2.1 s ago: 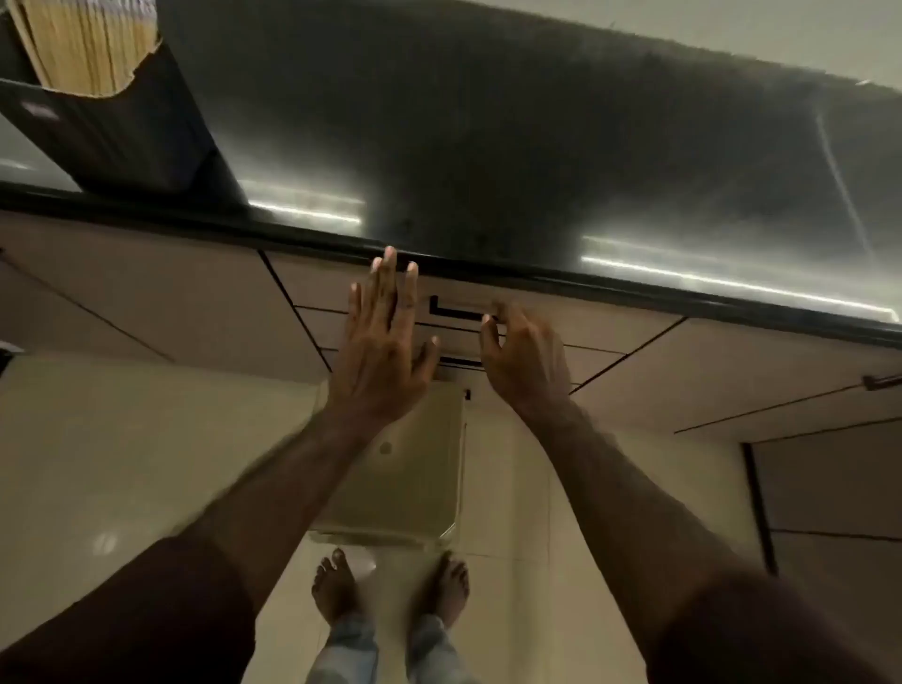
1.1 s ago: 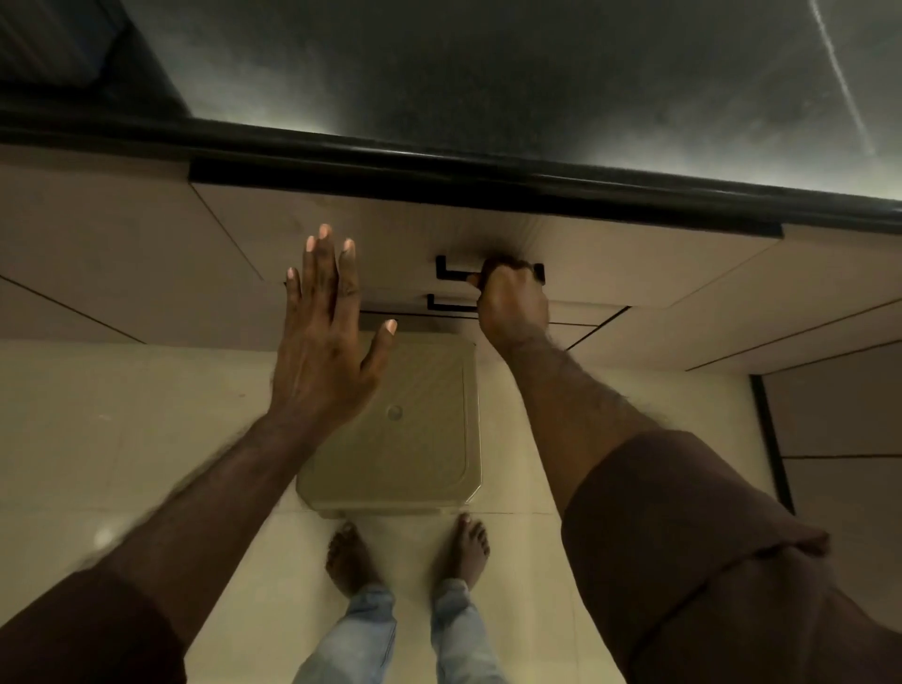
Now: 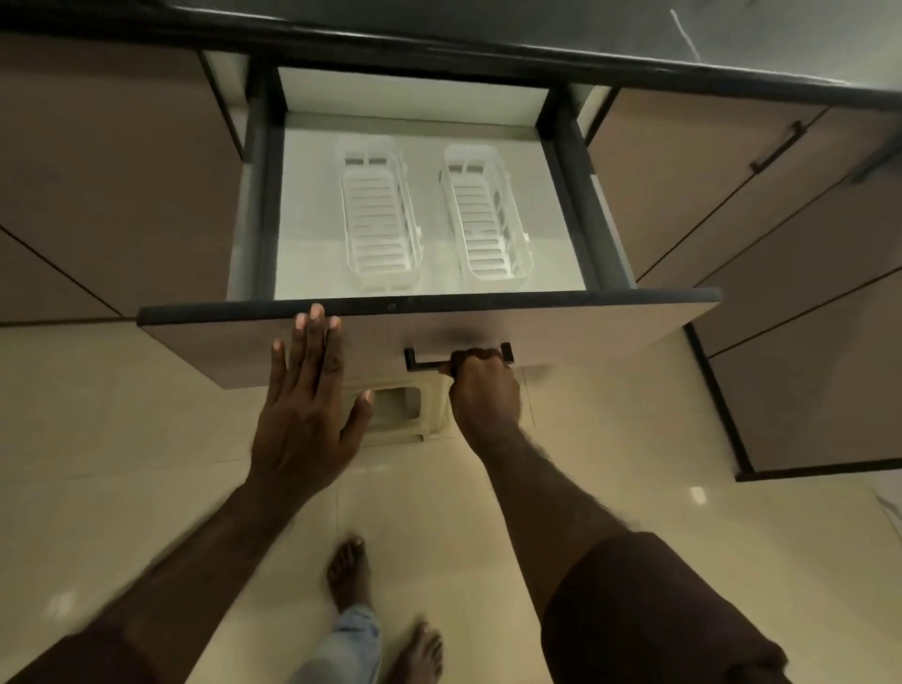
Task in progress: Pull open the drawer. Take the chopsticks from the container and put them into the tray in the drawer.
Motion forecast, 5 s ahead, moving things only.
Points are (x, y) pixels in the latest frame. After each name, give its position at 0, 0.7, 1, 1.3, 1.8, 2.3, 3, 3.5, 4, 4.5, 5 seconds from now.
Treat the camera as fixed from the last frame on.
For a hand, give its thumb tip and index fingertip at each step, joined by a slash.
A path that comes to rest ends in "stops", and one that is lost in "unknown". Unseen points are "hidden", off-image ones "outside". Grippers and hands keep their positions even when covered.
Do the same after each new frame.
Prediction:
left hand: (367, 390)/(329, 319) (369, 415)/(321, 307) unknown
right hand: (450, 368)/(450, 368) (483, 368)/(484, 364) (359, 52)/(388, 82) unknown

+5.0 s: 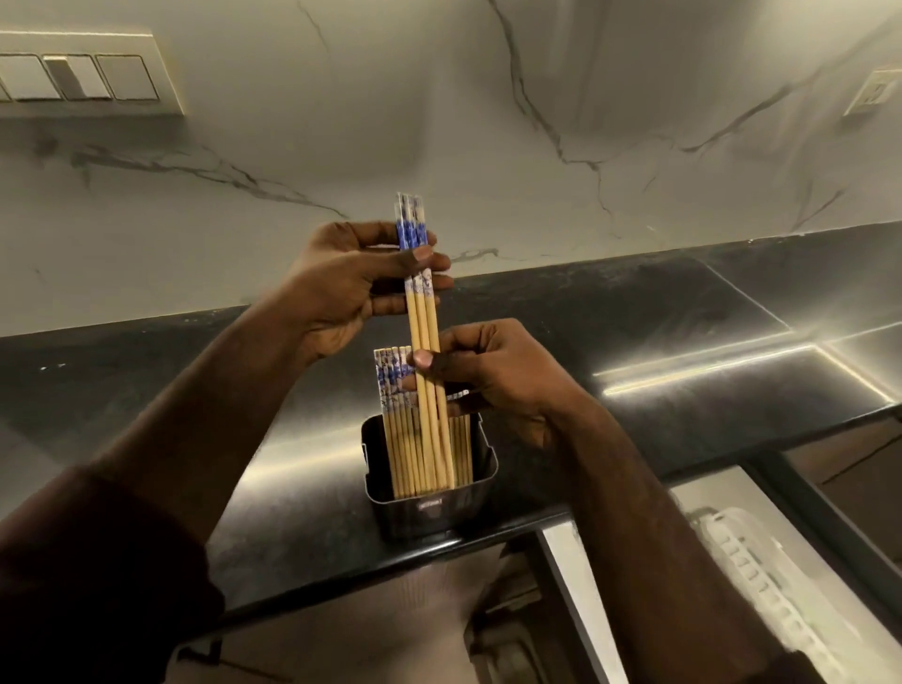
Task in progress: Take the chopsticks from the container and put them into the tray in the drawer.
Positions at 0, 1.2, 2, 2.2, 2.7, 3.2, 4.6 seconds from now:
bunch of blue-patterned wooden chopsticks: (424, 338) outside outside outside (775, 659) (705, 643) (696, 652)
left hand: (425, 253)/(434, 243) outside outside (867, 613)/(872, 615) (727, 612)/(741, 606) (695, 617)/(692, 594) (710, 623)/(695, 603)
right hand: (423, 360)/(415, 362) outside outside outside outside outside outside/(714, 677)

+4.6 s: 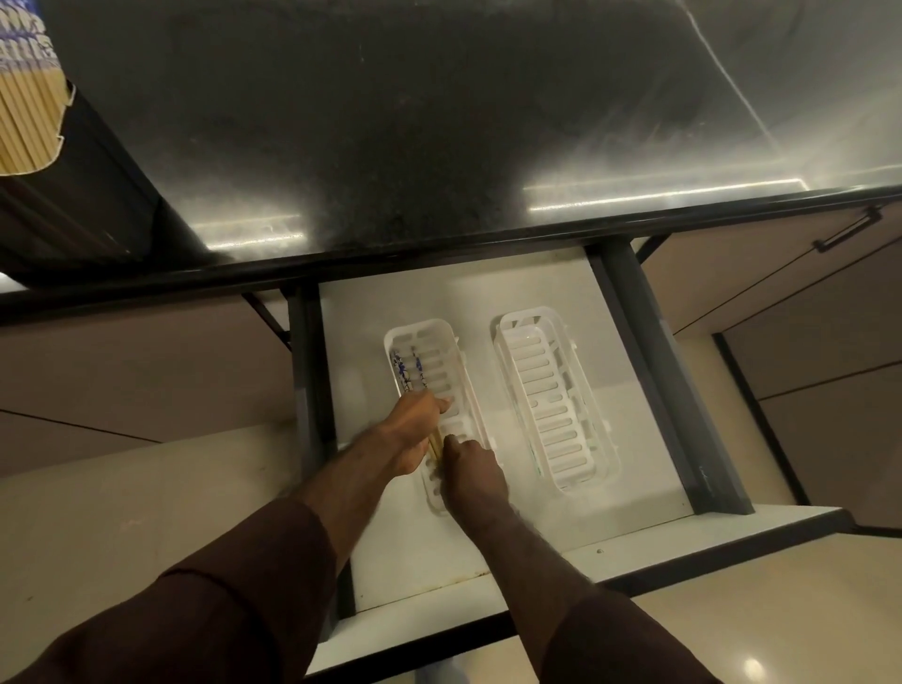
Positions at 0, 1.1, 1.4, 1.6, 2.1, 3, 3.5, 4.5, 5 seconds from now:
left hand: (449, 406)/(452, 390) (414, 387)/(426, 383) (358, 341)/(379, 336) (276, 287)/(307, 280) outside outside outside unknown
right hand: (444, 467)/(446, 452) (445, 422)/(443, 405) (395, 378)/(391, 360) (306, 339)/(312, 326) outside outside outside outside outside

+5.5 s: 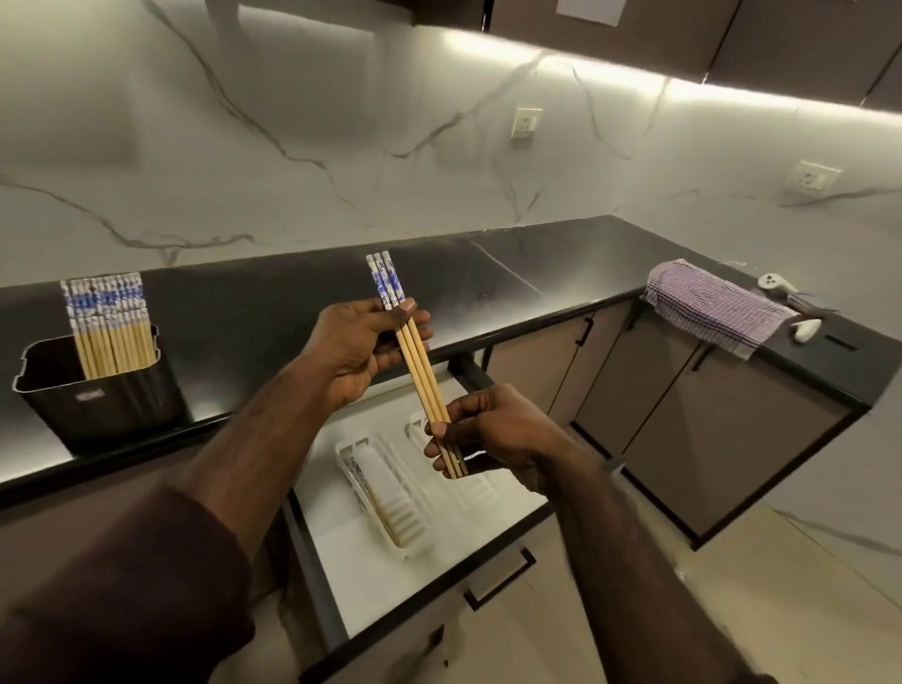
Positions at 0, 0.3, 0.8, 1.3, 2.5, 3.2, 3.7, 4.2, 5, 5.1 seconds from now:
bunch of blue-patterned wooden chopsticks: (416, 364) (426, 378) (411, 442) (396, 480) (386, 506) stops
left hand: (408, 309)/(414, 308) (413, 333)/(419, 333) (395, 420)/(399, 418) (389, 476)/(397, 468) (393, 500)/(389, 501) (380, 468)/(385, 453) (286, 314)/(291, 281) outside/(13, 231) outside outside/(14, 264)
right hand: (439, 430)/(432, 435) (450, 427)/(446, 433) (441, 471)/(434, 475) (408, 507)/(410, 512) (403, 519)/(402, 511) (410, 457)/(405, 439) (326, 315)/(320, 296) (81, 276)/(76, 253) (22, 301)/(26, 281) (44, 298)/(47, 279)

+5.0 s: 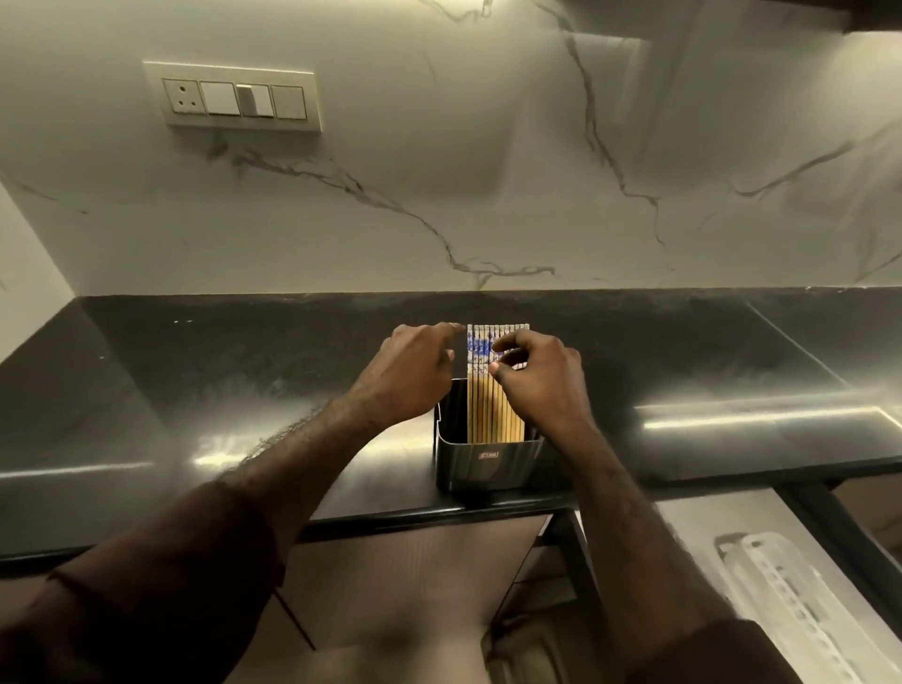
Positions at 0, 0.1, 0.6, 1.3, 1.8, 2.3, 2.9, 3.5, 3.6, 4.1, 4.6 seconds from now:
bunch of blue-patterned wooden chopsticks: (475, 388) (475, 388) (475, 389) (462, 370) (446, 294) (528, 432) outside outside outside (786, 609) (730, 629)
left hand: (448, 352)/(462, 321) (454, 344)/(466, 315) (476, 336)/(478, 314) (470, 311)/(469, 293) (432, 201)/(432, 172) (532, 316)/(527, 284) outside outside outside (796, 572)/(787, 563) (739, 619)/(747, 606)
right hand: (488, 365)/(490, 343) (491, 358)/(492, 337) (485, 360)/(485, 340) (467, 347)/(466, 344) (462, 344)/(447, 342) (537, 499)/(520, 496) outside outside outside (823, 669)/(821, 683) (768, 673)/(772, 683)

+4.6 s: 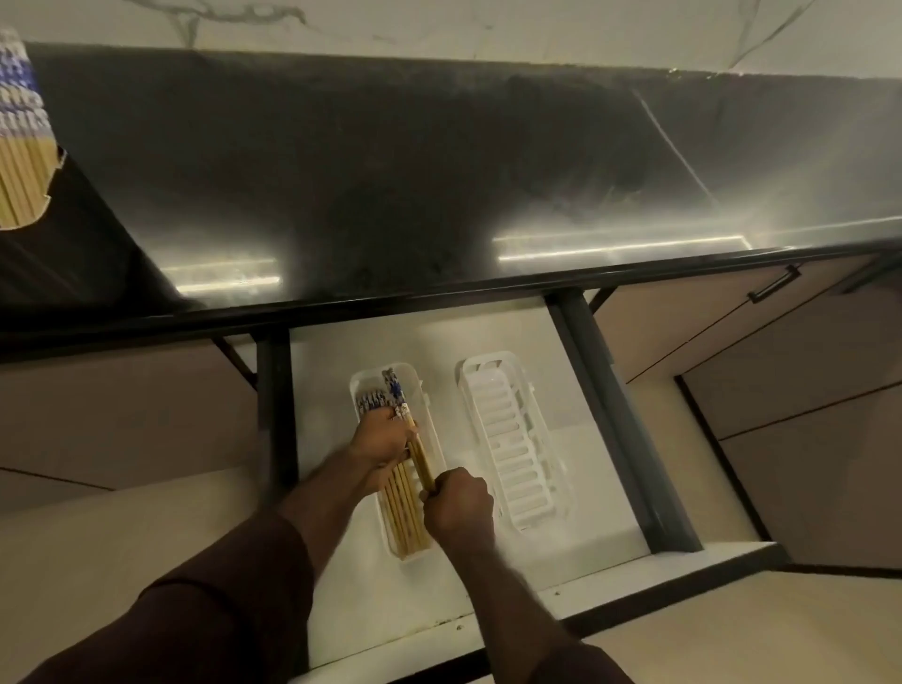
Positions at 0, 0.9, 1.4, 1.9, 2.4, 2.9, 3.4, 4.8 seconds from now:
bunch of blue-patterned wooden chopsticks: (416, 448) (411, 467) (412, 467) (414, 466) (418, 471) (418, 471) hidden hidden
left hand: (413, 439)/(425, 427) (415, 451)/(424, 439) (419, 450)/(432, 443) (413, 449)/(428, 441) (401, 420)/(413, 420) (136, 347)/(158, 331) outside outside
right hand: (426, 485)/(434, 493) (405, 491)/(417, 486) (413, 498)/(415, 487) (409, 475)/(419, 471) (418, 426)/(421, 421) (211, 332)/(211, 287) outside outside

